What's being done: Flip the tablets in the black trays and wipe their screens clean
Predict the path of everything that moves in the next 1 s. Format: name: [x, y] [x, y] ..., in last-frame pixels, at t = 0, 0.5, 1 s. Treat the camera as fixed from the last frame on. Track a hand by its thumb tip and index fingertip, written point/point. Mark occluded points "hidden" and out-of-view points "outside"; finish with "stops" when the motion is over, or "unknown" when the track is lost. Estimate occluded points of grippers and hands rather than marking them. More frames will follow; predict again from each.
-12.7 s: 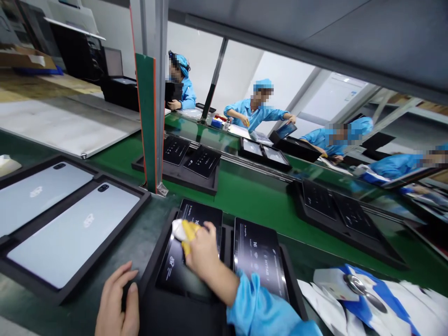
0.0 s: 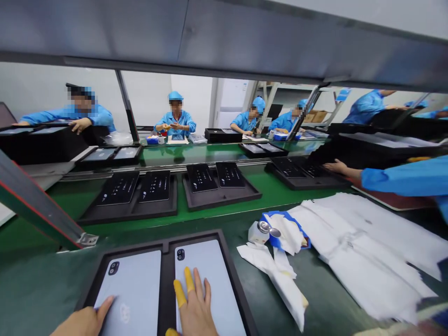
tablet with light blue back: [208, 289] [231, 268] hidden
right hand: [173, 322]/[173, 282] [234, 293]/[228, 254] unknown

